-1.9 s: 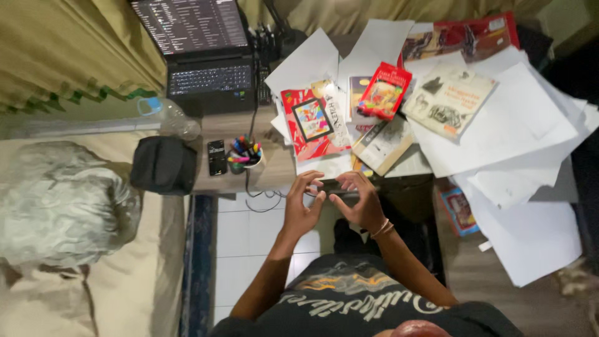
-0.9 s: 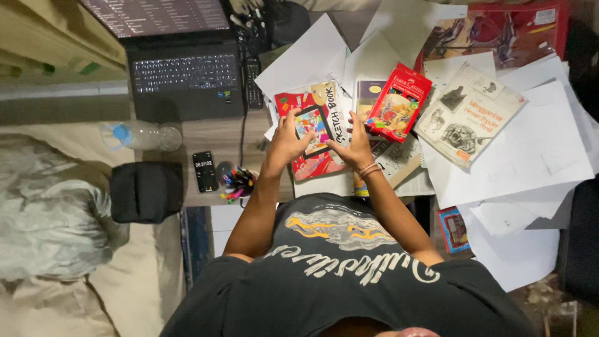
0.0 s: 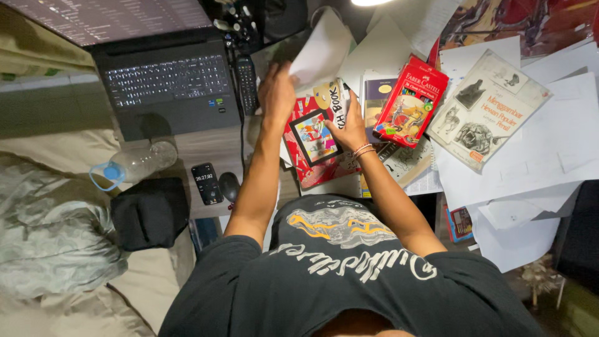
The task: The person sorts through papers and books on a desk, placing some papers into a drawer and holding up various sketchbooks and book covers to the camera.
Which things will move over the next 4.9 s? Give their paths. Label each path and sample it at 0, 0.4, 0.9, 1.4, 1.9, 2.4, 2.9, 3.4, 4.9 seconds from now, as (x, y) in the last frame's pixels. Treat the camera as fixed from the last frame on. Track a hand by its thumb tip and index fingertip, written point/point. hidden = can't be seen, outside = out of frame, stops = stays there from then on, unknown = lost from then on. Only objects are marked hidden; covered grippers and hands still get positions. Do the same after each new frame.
red sketch book: (320, 136) (325, 140) (328, 112) (422, 129) (452, 124) stops
stack of white paper sheets: (320, 52) (286, 95) (303, 154) (324, 160) (346, 151) (316, 158) (309, 166) (326, 160) (327, 152)
left hand: (294, 74)/(287, 58) (268, 109)/(250, 92) (280, 153)/(274, 142) (299, 162)/(300, 148) (332, 167)/(324, 152) (302, 175)/(294, 163) (293, 181)/(287, 168) (295, 182)/(283, 165) (316, 170)/(305, 147)
right hand: (326, 123)/(353, 91) (325, 139)/(353, 107) (342, 139)/(354, 126) (449, 132)/(467, 122) (473, 127)/(483, 124) (348, 179)/(359, 162) (344, 170)/(346, 160) (347, 161)/(349, 151) (363, 130)/(366, 134)

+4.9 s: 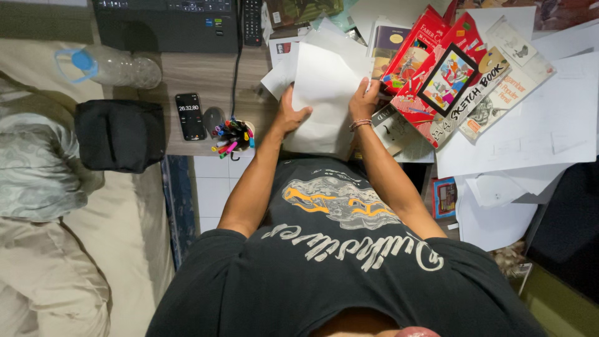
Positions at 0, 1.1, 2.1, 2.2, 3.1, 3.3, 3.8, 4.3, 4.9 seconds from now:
stack of white paper sheets: (326, 98) (384, 110) (366, 97) (357, 102) (374, 81) (390, 78) (370, 89) (374, 91) (346, 102)
left hand: (314, 107)/(305, 81) (314, 122)/(290, 98) (307, 87)/(307, 81) (314, 89)/(316, 82) (315, 98)/(306, 83) (310, 111)/(282, 87) (310, 108)/(283, 88) (310, 97)/(296, 84) (331, 120)/(323, 109)
right hand: (368, 75)/(369, 82) (416, 98)/(411, 95) (408, 77)/(402, 86) (395, 80)/(389, 81) (390, 95)/(407, 84) (403, 92)/(423, 84) (386, 100)/(401, 92) (389, 102)/(402, 92) (357, 113)/(371, 105)

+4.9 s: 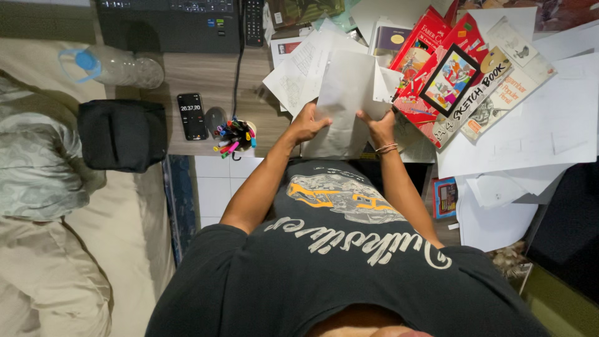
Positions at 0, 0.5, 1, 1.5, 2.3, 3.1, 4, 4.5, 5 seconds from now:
stack of white paper sheets: (346, 103) (370, 94) (381, 94) (377, 90) (334, 97) (403, 83) (337, 94) (346, 99) (346, 67)
white sheet with pencil sketches: (298, 75) (298, 75) (298, 75) (298, 75) (298, 75) (317, 79) hidden hidden hidden
left hand: (332, 121)/(324, 110) (329, 106)/(323, 91) (324, 99)/(308, 79) (311, 100)/(310, 86) (324, 122)/(323, 115) (298, 96)/(274, 87) (301, 79)/(307, 65) (335, 119)/(317, 91) (330, 66)/(325, 55)
right hand: (358, 113)/(372, 106) (388, 109)/(399, 100) (397, 108)/(411, 98) (396, 103)/(413, 86) (348, 110)/(362, 88) (422, 97)/(436, 89) (364, 102)/(368, 95) (365, 101)/(379, 83) (388, 61)/(375, 61)

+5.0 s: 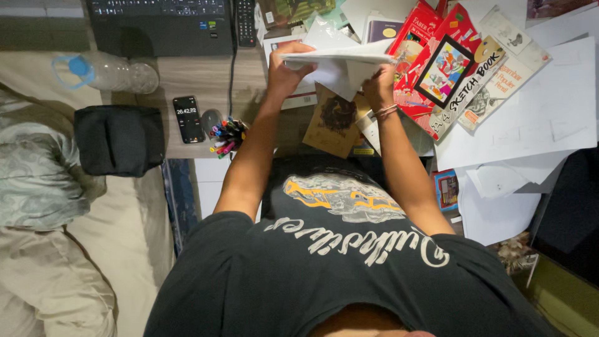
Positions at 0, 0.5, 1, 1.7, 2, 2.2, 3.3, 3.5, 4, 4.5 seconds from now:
stack of white paper sheets: (337, 64) (338, 61) (327, 93) (323, 103) (312, 88) (314, 78) (324, 65) (323, 64) (326, 78) (323, 66)
white sheet with folded corner: (364, 8) (364, 8) (364, 8) (364, 8) (364, 8) (364, 8) outside outside (314, 14) (323, 60)
left hand: (321, 63)/(316, 53) (313, 73)/(309, 63) (310, 105)/(307, 98) (309, 112)/(309, 104) (300, 105)/(301, 100) (304, 95)/(304, 89) (310, 78)/(306, 76) (309, 76)/(303, 73) (299, 75)/(304, 72) (318, 85)/(311, 76)
right hand: (379, 56)/(366, 56) (353, 72)/(356, 68) (360, 57)/(361, 54) (361, 54)/(359, 58) (354, 60)/(356, 56) (354, 59)/(356, 44) (360, 28)/(376, 2) (364, 10)/(371, 10) (339, 52)/(332, 40) (319, 106)/(325, 83)

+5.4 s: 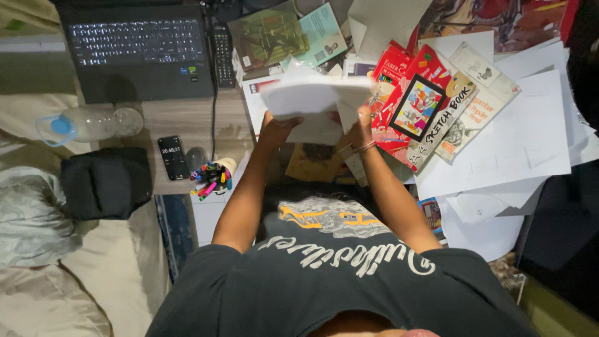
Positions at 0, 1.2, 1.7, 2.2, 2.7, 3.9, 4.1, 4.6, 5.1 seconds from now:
stack of white paper sheets: (316, 108) (310, 103) (308, 101) (308, 97) (307, 102) (308, 117) (309, 123) (315, 143) (315, 153)
handwritten lined sheet: (388, 21) (388, 21) (385, 8) (382, 11) (357, 26) (306, 123) (306, 129) (311, 149) (311, 158)
left hand: (300, 120)/(287, 110) (299, 114)/(281, 87) (293, 111)/(276, 82) (291, 109)/(265, 71) (290, 113)/(287, 87) (286, 148)/(286, 132) (286, 148)/(282, 135) (291, 147)/(290, 140) (288, 143)/(294, 137)
right hand: (345, 102)/(338, 100) (353, 52)/(358, 38) (349, 54)/(353, 33) (360, 61)/(363, 46) (343, 72)/(343, 67) (323, 141)/(327, 125) (326, 141)/(328, 129) (336, 139)/(332, 130) (337, 140)/(324, 137)

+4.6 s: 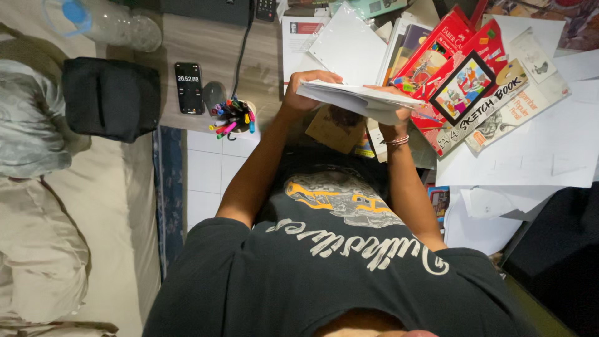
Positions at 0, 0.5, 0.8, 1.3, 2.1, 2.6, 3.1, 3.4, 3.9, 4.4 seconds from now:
stack of white paper sheets: (358, 98) (356, 109) (355, 105) (363, 68) (356, 86) (350, 83) (349, 92) (348, 100) (354, 136) (347, 190)
handwritten lined sheet: (354, 103) (353, 113) (351, 109) (360, 69) (352, 91) (342, 88) (348, 97) (346, 103) (353, 136) (347, 192)
left hand: (332, 97)/(333, 88) (332, 90)/(337, 86) (339, 92)/(339, 83) (336, 91)/(334, 74) (328, 113)/(331, 95) (326, 110)/(327, 92) (324, 122)/(325, 100) (319, 122)/(323, 102) (324, 151)/(327, 133) (323, 211)/(327, 191)
right hand: (381, 99)/(377, 89) (385, 99)/(368, 94) (377, 97)/(369, 89) (373, 88)/(384, 74) (384, 71)/(423, 36) (367, 102)/(371, 99) (397, 65)/(418, 50) (402, 81)/(398, 71) (413, 118)/(412, 110) (376, 187)/(372, 177)

